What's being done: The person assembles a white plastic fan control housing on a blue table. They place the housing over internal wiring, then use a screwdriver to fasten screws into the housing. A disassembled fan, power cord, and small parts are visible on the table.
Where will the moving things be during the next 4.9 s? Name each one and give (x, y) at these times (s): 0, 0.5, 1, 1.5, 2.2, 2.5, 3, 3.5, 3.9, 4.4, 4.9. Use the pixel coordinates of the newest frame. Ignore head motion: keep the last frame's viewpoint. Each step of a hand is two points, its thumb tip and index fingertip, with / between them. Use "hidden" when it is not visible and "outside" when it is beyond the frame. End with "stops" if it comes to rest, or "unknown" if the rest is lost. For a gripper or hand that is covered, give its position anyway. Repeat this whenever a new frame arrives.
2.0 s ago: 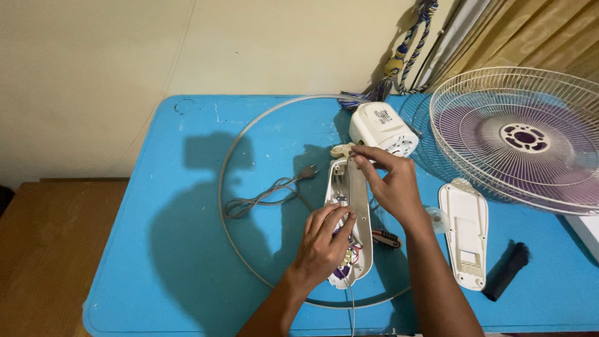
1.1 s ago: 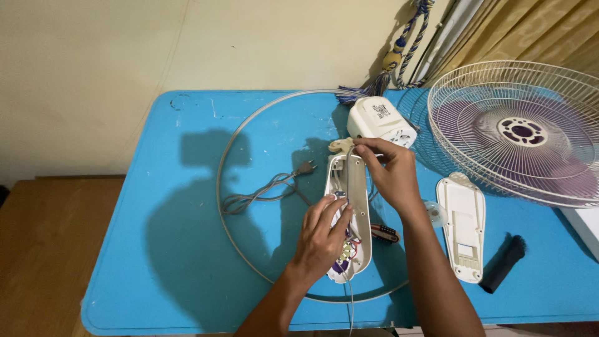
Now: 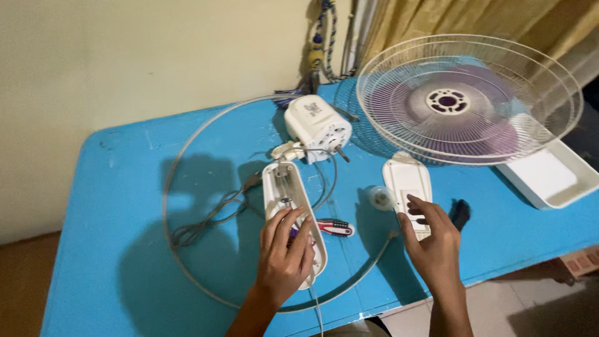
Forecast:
white plastic housing cover: (409, 190) (420, 192) (421, 190) (425, 191) (436, 210) (400, 215) (361, 246) (372, 259) (319, 220) (304, 229) (300, 231)
left hand: (308, 239)/(308, 219) (385, 260)/(392, 238) (402, 266)/(406, 245) (401, 266)/(405, 247) (400, 258)/(408, 235) (370, 243)/(386, 221) (341, 245)/(349, 232) (309, 254)/(311, 234) (302, 246)/(295, 230) (287, 241)/(291, 227) (288, 243)/(274, 219)
right hand: (401, 215)/(408, 197) (416, 228)/(435, 208) (411, 232)/(433, 205) (414, 233)/(439, 203) (431, 262)/(451, 231) (405, 275)/(419, 236) (380, 311)/(395, 259) (378, 264)/(386, 228) (349, 246)/(349, 230) (340, 244)/(335, 230) (328, 245)/(327, 231)

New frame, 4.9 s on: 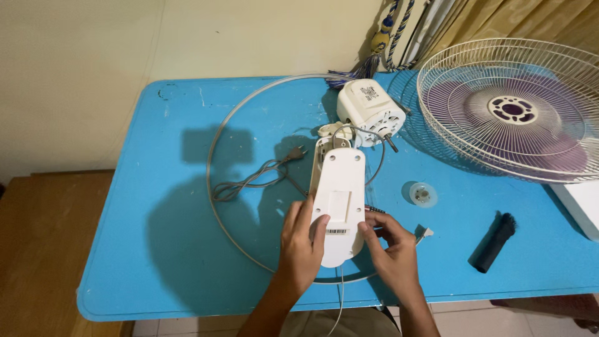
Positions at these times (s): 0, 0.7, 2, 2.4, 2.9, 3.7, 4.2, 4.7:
white fan control housing with wiring: (316, 173) (332, 143) hidden hidden hidden hidden hidden hidden
left hand: (324, 216)/(315, 190) (324, 215)/(307, 188) (324, 207)/(309, 182) (326, 211)/(306, 181) (328, 217)/(309, 178) (314, 180)/(303, 155) (326, 160)/(319, 137) (327, 161)/(320, 133)
right hand: (362, 227)/(362, 213) (356, 224)/(358, 210) (356, 215)/(358, 203) (355, 216)/(358, 203) (356, 215)/(357, 204) (351, 215)/(355, 197) (349, 216)/(353, 195) (342, 156)/(345, 134)

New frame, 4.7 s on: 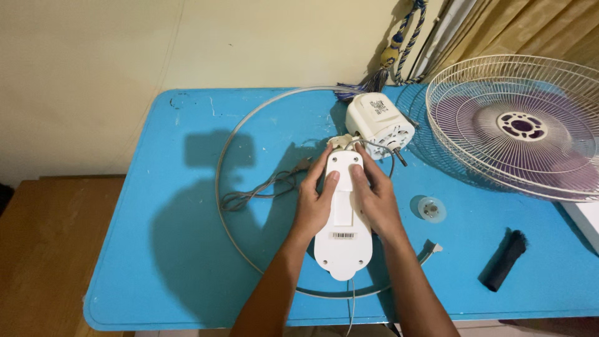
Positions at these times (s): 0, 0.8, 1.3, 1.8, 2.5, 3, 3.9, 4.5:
white plastic housing cover: (343, 213) (343, 211) (342, 207) (345, 187) (339, 174) (340, 172) (343, 181) (344, 183)
white fan control housing with wiring: hidden hidden (365, 209) (365, 167) hidden hidden hidden (350, 260)
left hand: (338, 173)/(331, 144) (343, 229)/(315, 193) (340, 241)/(323, 207) (342, 227)/(314, 188) (340, 220)/(307, 179) (343, 219)/(309, 176) (346, 230)/(312, 187) (342, 232)/(316, 191)
right hand: (353, 168)/(356, 145) (355, 165)/(356, 147) (376, 203)/(385, 177) (370, 229)/(373, 202) (361, 257)/(376, 243) (360, 252)/(365, 244) (359, 229)/(367, 201) (359, 233)/(367, 202)

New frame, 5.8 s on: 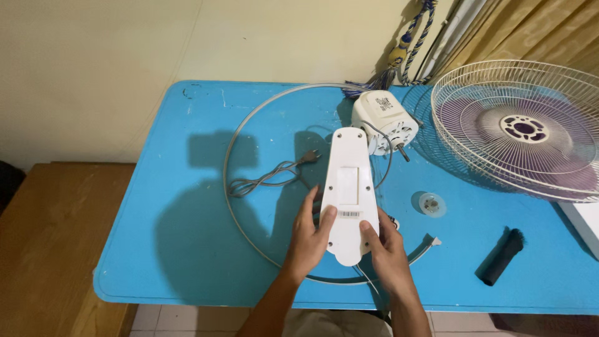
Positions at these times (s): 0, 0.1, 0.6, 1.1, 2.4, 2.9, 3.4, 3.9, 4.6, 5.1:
left hand: (333, 207)/(319, 184) (334, 203)/(323, 182) (338, 210)/(330, 191) (338, 209)/(332, 192) (346, 156)/(345, 138) (347, 157)/(343, 134) (351, 173)/(343, 134) (349, 175)/(345, 137) (346, 172)/(337, 130) (349, 171)/(352, 160)
right hand: (364, 223)/(365, 205) (363, 225)/(364, 209) (364, 210)/(372, 192) (356, 160)/(357, 144) (351, 154)/(350, 143) (357, 155)/(356, 137) (352, 161)/(356, 140) (350, 161)/(355, 141) (358, 163)/(366, 135) (421, 187)/(422, 178)

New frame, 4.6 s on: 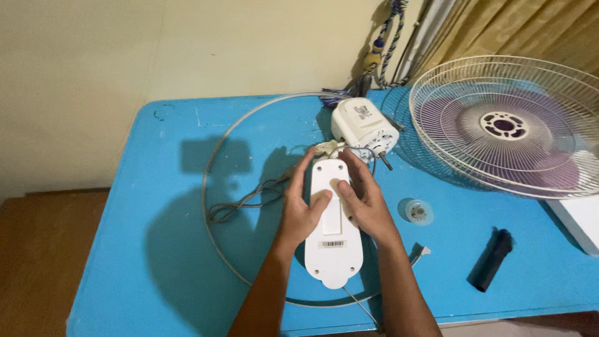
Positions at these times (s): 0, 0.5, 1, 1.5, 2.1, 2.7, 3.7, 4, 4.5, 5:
left hand: (327, 194)/(313, 150) (328, 195)/(328, 185) (383, 232)/(390, 219) (387, 253)/(402, 236) (387, 245)/(395, 229) (385, 244)/(397, 227) (387, 244)/(395, 228) (385, 247)/(394, 229) (389, 245)/(395, 227) (386, 240)/(394, 225)
right hand: (338, 183)/(345, 152) (406, 201)/(407, 191) (419, 219)/(429, 202) (419, 226)/(425, 203) (420, 227)/(424, 219) (422, 228)/(423, 209) (431, 223)/(431, 210) (431, 222)/(432, 209) (430, 223)/(432, 211) (437, 215)/(443, 206)

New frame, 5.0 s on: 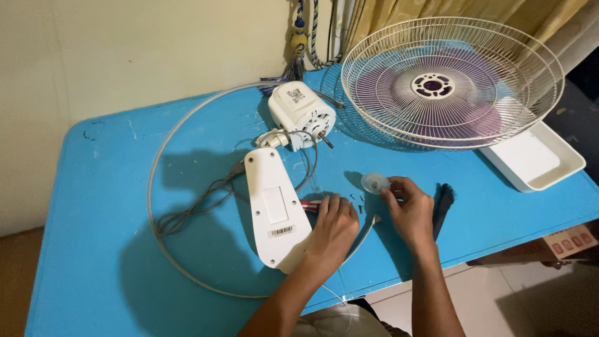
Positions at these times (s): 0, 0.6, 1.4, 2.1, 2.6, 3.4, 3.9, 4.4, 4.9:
red, white and black screwdriver: (310, 206) (310, 206) hidden hidden hidden (383, 196) (388, 201) (390, 210) (401, 212)
left hand: (341, 223)/(347, 206) (341, 219)/(345, 207) (329, 220)/(340, 204) (321, 215)/(331, 196) (322, 217)/(332, 196) (330, 219)/(344, 197) (369, 200)/(372, 193) (364, 201)/(364, 197) (348, 208)/(354, 200)
right hand: (385, 189)/(390, 180) (384, 190)/(387, 183) (389, 196)/(390, 189) (328, 218)/(326, 196) (334, 211)/(328, 194) (396, 208)/(400, 191) (399, 215)/(400, 199) (383, 215)/(386, 200) (391, 214)/(394, 205)

